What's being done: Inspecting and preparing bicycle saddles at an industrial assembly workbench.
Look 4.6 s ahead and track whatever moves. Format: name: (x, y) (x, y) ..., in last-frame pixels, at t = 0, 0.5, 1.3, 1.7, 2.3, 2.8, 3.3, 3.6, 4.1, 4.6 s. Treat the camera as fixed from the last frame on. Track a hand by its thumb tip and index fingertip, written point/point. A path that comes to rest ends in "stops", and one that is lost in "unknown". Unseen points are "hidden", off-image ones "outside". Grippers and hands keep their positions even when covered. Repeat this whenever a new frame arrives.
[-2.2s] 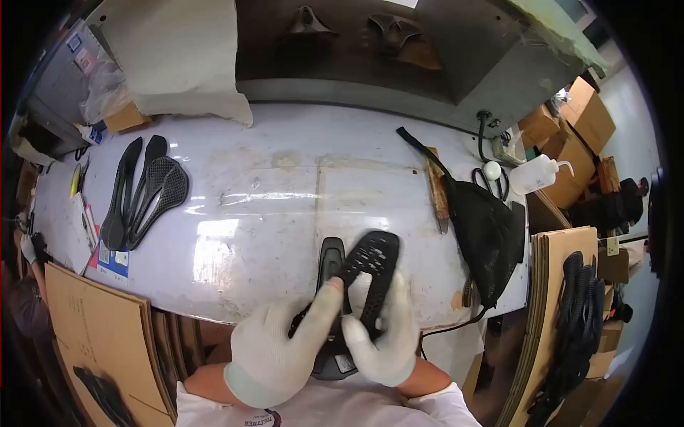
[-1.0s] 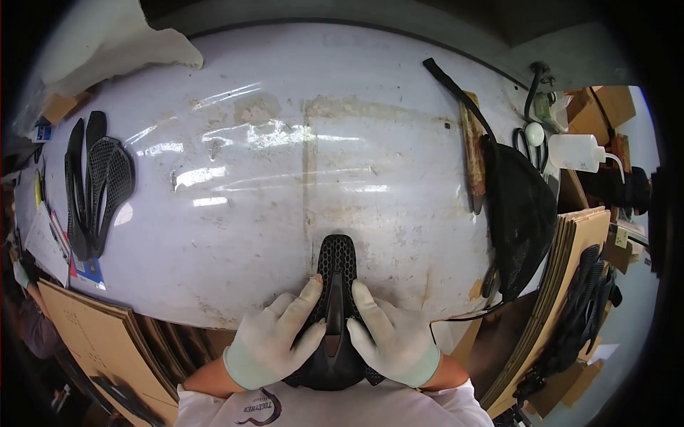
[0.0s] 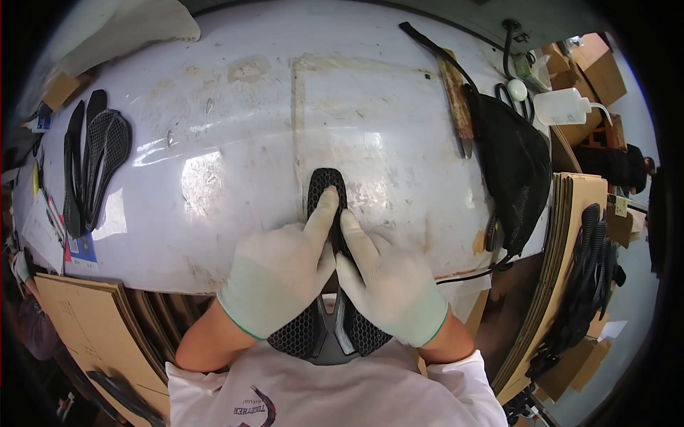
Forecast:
black honeycomb saddle pad: (329, 272) (337, 278) (338, 280) (337, 282) (340, 279) (344, 273) (328, 278) stops
left hand: (320, 248)/(329, 193) (317, 238)/(324, 190) (323, 231)/(331, 185) (322, 231)/(329, 186) (324, 234)/(331, 190) (321, 238)/(331, 194) (309, 345)/(302, 284) (300, 367)/(303, 307) (308, 365)/(308, 314) (310, 365)/(310, 316)
right hand: (343, 262)/(349, 213) (363, 332)/(349, 283) (377, 354)/(359, 320) (379, 356)/(358, 323) (356, 351)/(344, 314) (366, 327)/(350, 314) (370, 328)/(357, 310) (371, 322)/(357, 307) stops

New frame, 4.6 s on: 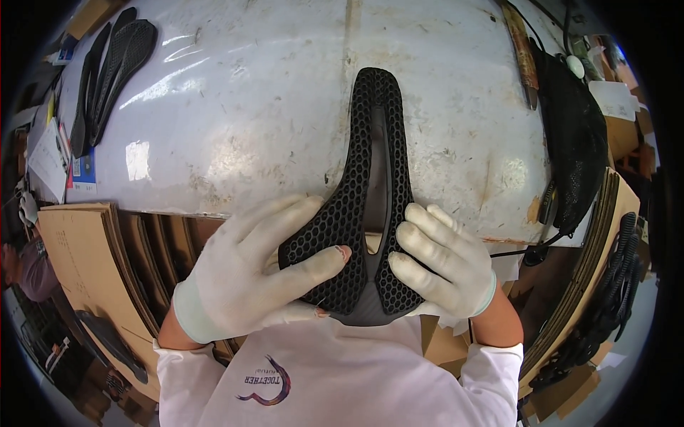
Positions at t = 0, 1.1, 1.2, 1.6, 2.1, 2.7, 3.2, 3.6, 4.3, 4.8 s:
black honeycomb saddle pad: (368, 211) (362, 209) (361, 208) (362, 204) (347, 240) (317, 277) (320, 290) (338, 309) (322, 267) (362, 271)
black saddle base with rails: (374, 213) (365, 212) (364, 213) (364, 210) (354, 221) (319, 260) (323, 272) (341, 296) (327, 283) (341, 260)
left hand: (322, 325)/(335, 256) (319, 264)/(330, 244) (316, 275)/(335, 264) (326, 281)/(345, 268) (300, 195)/(327, 163) (273, 262)/(292, 206) (304, 293)/(301, 221) (329, 316)/(326, 234) (324, 294)/(322, 246) (335, 293)/(329, 257)
right hand: (408, 280)/(392, 255) (400, 282)/(386, 264) (400, 281)/(386, 263) (394, 288)/(384, 263) (397, 307)/(379, 297) (382, 343)/(359, 337) (382, 345)/(360, 341) (348, 283)/(328, 260) (330, 311)/(335, 222) (332, 287)/(363, 237)

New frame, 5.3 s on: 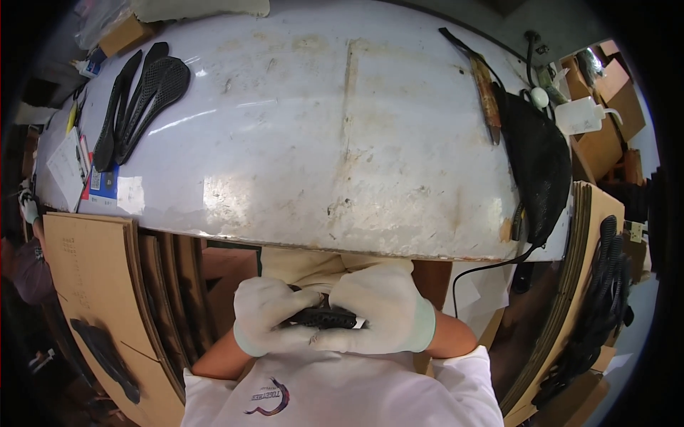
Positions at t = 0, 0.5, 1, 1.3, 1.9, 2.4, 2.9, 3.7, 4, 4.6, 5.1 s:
black honeycomb saddle pad: (324, 319) (294, 334) (287, 340) (284, 334) (308, 335) (273, 318) (292, 304) (290, 317) (291, 330) (297, 331) (287, 344)
black saddle base with rails: (318, 306) (298, 304) (290, 324) (288, 321) (303, 316) (282, 299) (324, 286) (291, 298) (299, 308) (303, 306) (296, 309)
left hand: (321, 336)/(314, 297) (307, 346)/(305, 309) (298, 343)/(297, 311) (292, 352)/(295, 305) (309, 342)/(307, 302) (130, 328)/(174, 291) (212, 311)/(243, 272) (224, 335)/(248, 304) (251, 364)/(259, 314) (262, 365)/(260, 317) (274, 383)/(266, 324)
right hand: (311, 337)/(345, 310) (290, 361)/(326, 333) (286, 377)/(317, 338) (282, 366)/(310, 334) (304, 351)/(336, 331) (364, 343)/(383, 313) (412, 318)/(411, 295) (368, 333)/(375, 298) (346, 337)/(361, 297) (336, 335)/(354, 298) (330, 339)/(352, 301)

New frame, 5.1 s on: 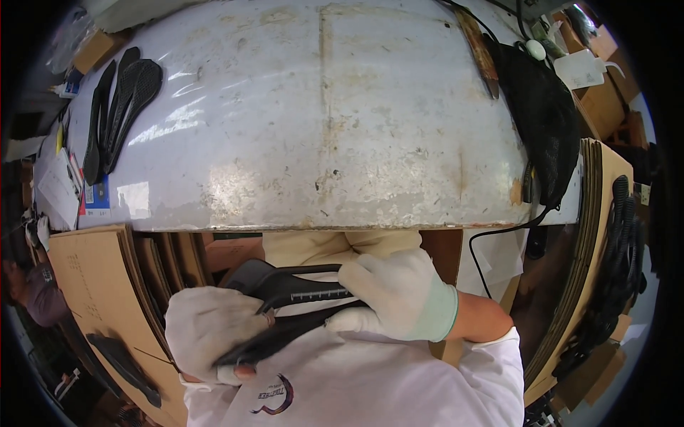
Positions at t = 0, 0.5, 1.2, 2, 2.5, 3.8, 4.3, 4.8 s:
black honeycomb saddle pad: (283, 334) (284, 327) (336, 281) (328, 280) (335, 291) (325, 262) (315, 262) (308, 265)
black saddle base with rails: (291, 296) (289, 295) (332, 249) (324, 252) (331, 263) (333, 217) (321, 220) (315, 220)
left hand: (268, 378)/(260, 314) (235, 361)/(244, 309) (223, 355)/(240, 296) (217, 348)/(238, 292) (217, 361)/(246, 299) (302, 300)/(296, 244) (284, 279)/(283, 254) (299, 281)/(282, 251)
right hand: (331, 325)/(353, 282) (341, 327)/(363, 289) (359, 287)/(447, 156) (365, 277)/(410, 196) (364, 283)/(417, 227) (344, 276)/(401, 233) (341, 280)/(409, 236) (328, 277)/(399, 237)

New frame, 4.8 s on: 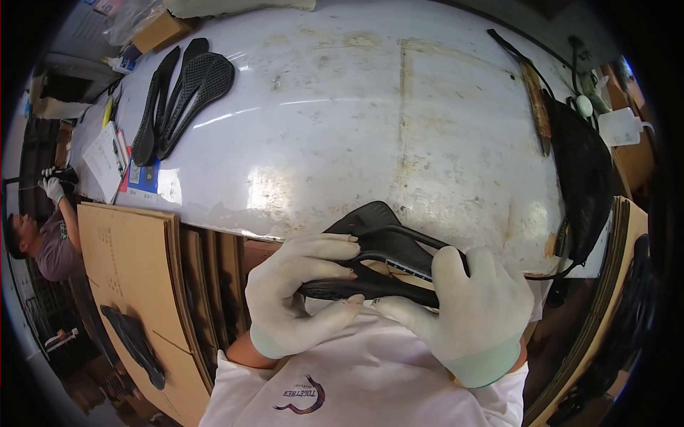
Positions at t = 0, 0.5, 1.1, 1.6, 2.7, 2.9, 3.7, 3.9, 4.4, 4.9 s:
black honeycomb saddle pad: (369, 291) (370, 293) (368, 282) (373, 271) (391, 266) (395, 197) (383, 223) (382, 244) (381, 312) (379, 328)
black saddle base with rails: (383, 251) (389, 250) (387, 240) (391, 235) (399, 237) (405, 213) (370, 263) (392, 260) (375, 328) (387, 296)
left hand: (358, 305)/(349, 276) (349, 321)/(347, 277) (367, 299)/(348, 263) (357, 299)/(366, 244) (385, 283)/(364, 231) (381, 284)/(331, 147) (396, 326)/(400, 233) (369, 310)/(374, 249) (354, 346)/(375, 324) (360, 344)/(364, 306)
right hand: (383, 304)/(452, 278) (386, 303)/(449, 274) (417, 289)/(447, 262) (413, 279)/(455, 254) (395, 280)/(454, 247) (449, 246)/(449, 215) (443, 281)/(403, 215) (458, 291)/(484, 198) (418, 339)/(426, 311) (399, 351)/(413, 315)

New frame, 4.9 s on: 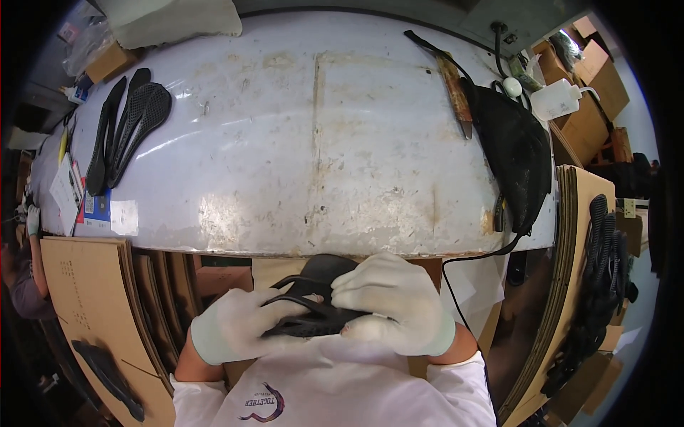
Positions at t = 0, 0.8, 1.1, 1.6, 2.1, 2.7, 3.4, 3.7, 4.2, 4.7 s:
black honeycomb saddle pad: (315, 326) (300, 326) (297, 322) (300, 325) (331, 301) (351, 291) (352, 287) (350, 290) (348, 291) (340, 291)
black saddle base with rails: (317, 294) (303, 307) (303, 302) (300, 304) (311, 267) (319, 261) (319, 258) (321, 256) (322, 256) (315, 254)
left hand: (304, 345)/(301, 308) (292, 359)/(299, 327) (297, 348)/(290, 325) (292, 346)/(290, 322) (327, 325)/(322, 282) (340, 318)/(338, 279) (338, 312)/(331, 280) (345, 319)/(334, 279) (343, 322)/(332, 280) (332, 317)/(328, 279)
right hand: (334, 343)/(343, 307) (319, 353)/(310, 307) (313, 345)/(307, 303) (312, 352)/(304, 308) (331, 309)/(339, 267) (349, 297)/(359, 272) (355, 295)/(355, 274) (354, 291)/(356, 275) (360, 289)/(358, 275) (345, 309)/(346, 270)

